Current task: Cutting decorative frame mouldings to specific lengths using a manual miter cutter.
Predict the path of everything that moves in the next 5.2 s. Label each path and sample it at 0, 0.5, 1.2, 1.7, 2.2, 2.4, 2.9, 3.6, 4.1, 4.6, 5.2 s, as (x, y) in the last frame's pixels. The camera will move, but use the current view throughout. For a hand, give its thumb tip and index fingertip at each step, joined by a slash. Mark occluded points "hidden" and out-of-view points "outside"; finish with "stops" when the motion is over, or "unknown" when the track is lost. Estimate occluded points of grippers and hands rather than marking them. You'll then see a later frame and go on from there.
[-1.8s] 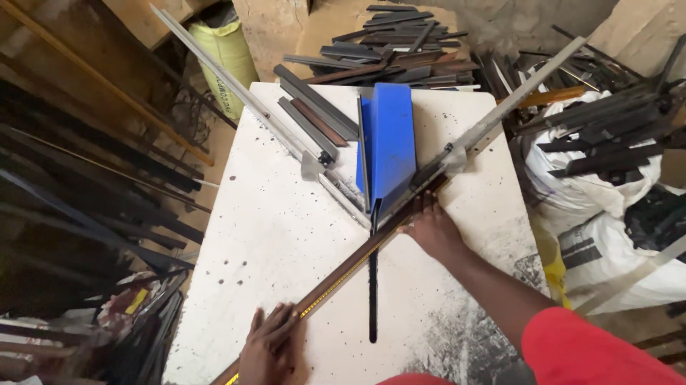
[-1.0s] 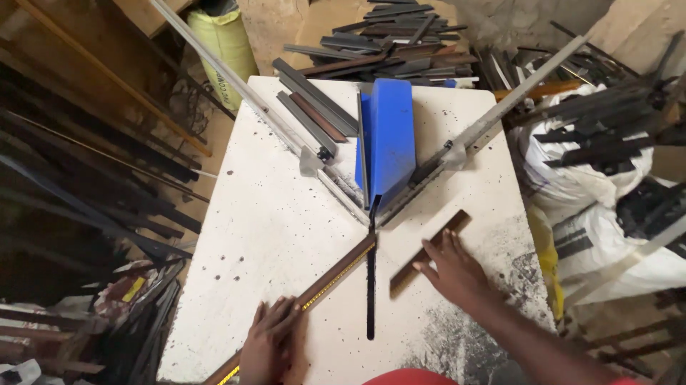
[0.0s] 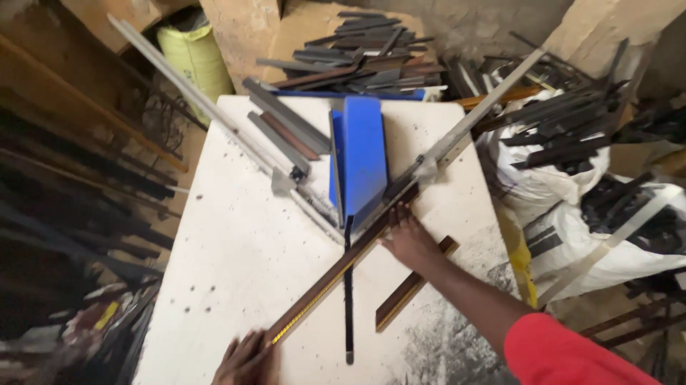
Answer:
long brown moulding with gold trim: (327, 283) (302, 304) (313, 331) (333, 279) (331, 279) (327, 287) (307, 304) (327, 326) (333, 274) (306, 296) (272, 329)
left hand: (263, 369)/(267, 342) (264, 356)/(273, 333) (314, 346)/(326, 323) (255, 355)/(261, 339) unknown
right hand: (379, 240)/(397, 210) (378, 237)/(402, 217) (387, 306)/(394, 273) (383, 239)/(397, 216) (385, 237)/(398, 208) (385, 237)/(402, 207) (385, 238)/(403, 212) (378, 307)/(383, 278) (382, 239)/(395, 212) (376, 236)/(398, 205) (382, 265)/(391, 230)

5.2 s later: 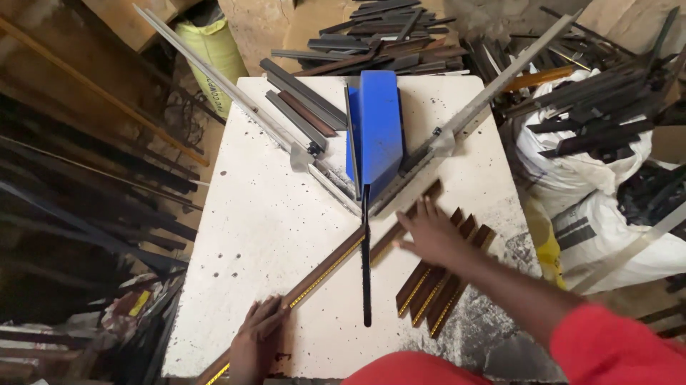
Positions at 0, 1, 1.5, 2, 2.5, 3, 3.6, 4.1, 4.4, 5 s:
long brown moulding with gold trim: (289, 302) (346, 263) (321, 275) (290, 308) (328, 305) (344, 270) (313, 283) (288, 311) (321, 309) (346, 265)
short brown moulding with gold trim: (405, 222) (433, 271) stops
short brown moulding with gold trim: hidden hidden hidden (395, 212) (434, 276) stops
short brown moulding with gold trim: hidden hidden hidden hidden hidden hidden hidden (412, 244) (430, 275) (430, 275)
white sliding mitre saw table with blue guard: (364, 216) (360, 231) (364, 218) (363, 220) (368, 229) (368, 229) (368, 216) (369, 221) (369, 227) (369, 227)
left hand: (276, 324)/(284, 306) (285, 335)/(278, 323) (277, 324)/(281, 309) (280, 330)/(284, 313) (334, 307)/(340, 292) (290, 356)/(286, 321) (283, 320)/(290, 301) (284, 324)/(288, 309) (323, 317)/(329, 302) (289, 330)/(289, 313)
right hand: (395, 242)/(403, 209) (399, 217)/(411, 189) (392, 215)/(415, 180) (391, 230)/(407, 196) (388, 283)/(399, 249) (401, 229)/(414, 199) (397, 211)/(418, 185) (400, 257)/(402, 230) (401, 282)/(408, 251) (404, 218)/(410, 196)

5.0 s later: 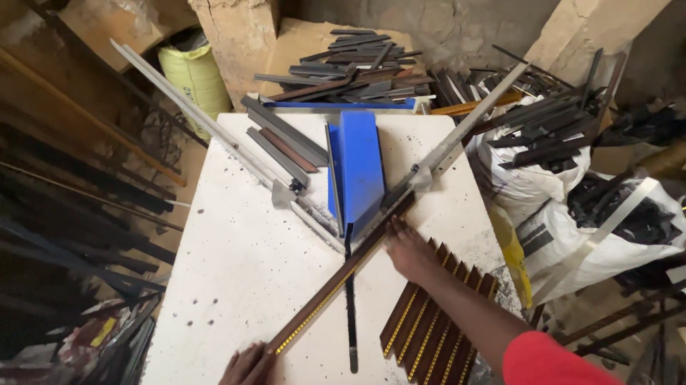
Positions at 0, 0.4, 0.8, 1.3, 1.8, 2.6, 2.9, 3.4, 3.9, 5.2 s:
long brown moulding with gold trim: (327, 292) (308, 306) (296, 313) (292, 348) (324, 306) (302, 307) (271, 346) (313, 329) (328, 302) (297, 343)
short brown moulding with gold trim: hidden hidden hidden (395, 339) (408, 352) stops
short brown moulding with gold trim: hidden hidden hidden hidden hidden hidden (380, 259) (404, 338) stops
left hand: (266, 363)/(267, 344) (262, 373)/(269, 343) (264, 354)/(271, 338) (299, 352)/(305, 335) (291, 364)/(291, 340) (263, 359)/(271, 341) (266, 361)/(271, 346) (321, 333)/(324, 320) (274, 374)/(277, 352) (304, 346)/(305, 335)
right hand: (385, 244)/(390, 222) (377, 243)/(393, 215) (377, 242)/(391, 214) (394, 303)/(399, 279) (382, 256)/(395, 228) (376, 241)/(398, 223) (378, 254)/(391, 217) (371, 304)/(379, 269) (383, 252)/(396, 227) (383, 301)/(393, 274)

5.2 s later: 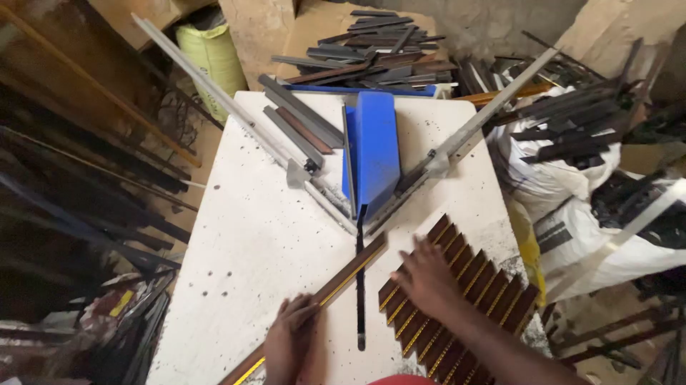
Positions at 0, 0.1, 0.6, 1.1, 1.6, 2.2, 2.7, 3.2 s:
long brown moulding with gold trim: (307, 310) (318, 297) (339, 279) (331, 271) (298, 307) (359, 253) (383, 227) (383, 225)
short brown moulding with gold trim: hidden hidden hidden hidden (401, 226) (403, 258) stops
left hand: (313, 314)/(314, 303) (325, 297)/(327, 287) (290, 341)/(293, 322) (287, 324)/(293, 308) (292, 323)/(297, 307) (320, 265)/(321, 257) (256, 318)/(254, 309) (258, 310)/(255, 298)
right hand: (391, 275)/(401, 250) (374, 279)/(385, 250) (393, 236)/(408, 210) (389, 228)/(413, 208) (393, 239)/(404, 211) (371, 264)/(383, 235) (391, 233)/(408, 212) (391, 225)/(411, 203)

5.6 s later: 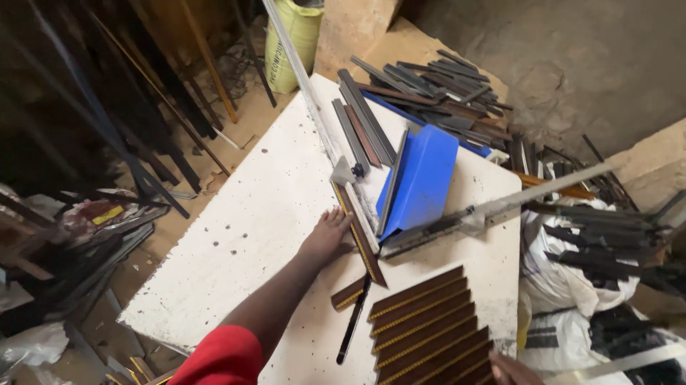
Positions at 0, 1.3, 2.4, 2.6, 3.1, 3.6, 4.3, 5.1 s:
long brown moulding with gold trim: (357, 232) (297, 242) (255, 272) stops
short brown moulding with gold trim: (420, 305) (420, 305) (420, 305) (420, 305) (418, 304) (392, 256) (354, 238) (352, 228)
short brown moulding with gold trim: (417, 292) (440, 269) (356, 231) (357, 230) (340, 234) (267, 277) (261, 278) (261, 278)
left hand: (352, 248)/(350, 211) (317, 258)/(306, 232) (353, 244)/(348, 201) (352, 225)/(348, 196) (350, 239)/(341, 208) (292, 284)/(294, 260) (343, 250)/(350, 223) (354, 238)/(348, 202)
right hand: (499, 367)/(498, 355) (466, 277)/(467, 267) (510, 339)/(512, 329) (515, 344)/(516, 333) (455, 296)/(444, 272) (427, 287)/(428, 286) (486, 349)/(484, 337) (496, 351)/(496, 339)

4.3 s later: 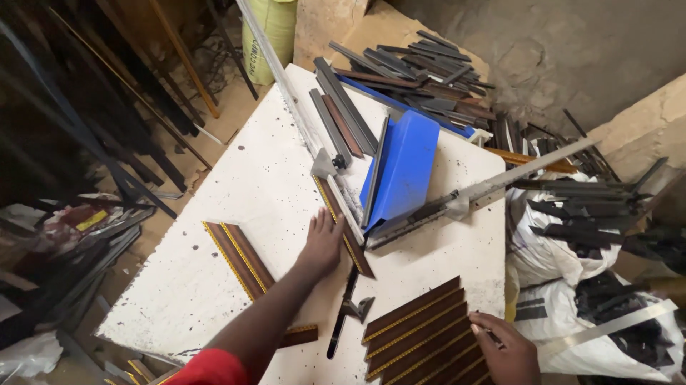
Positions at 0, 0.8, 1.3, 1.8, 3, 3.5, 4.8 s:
short brown moulding with gold trim: (419, 345) (419, 345) (419, 345) (419, 345) (419, 345) (419, 345) (344, 247)
short brown moulding with gold trim: (413, 308) (413, 308) (416, 319) (347, 266) (343, 230) (339, 211) (254, 267)
short brown moulding with gold trim: (343, 226) (340, 217) (311, 254) (252, 271) stops
left hand: (334, 239)/(339, 212) (344, 227)/(336, 191) (324, 269)/(320, 236) (323, 274)/(309, 241) (334, 237)/(330, 200) (342, 225)/(332, 185) (334, 243)/(334, 219)
right hand: (476, 326)/(474, 315) (486, 328)/(486, 316) (457, 305)/(452, 292) (383, 283)/(382, 272) (457, 361)/(454, 350) (463, 344)/(461, 332) (459, 329)/(457, 317)

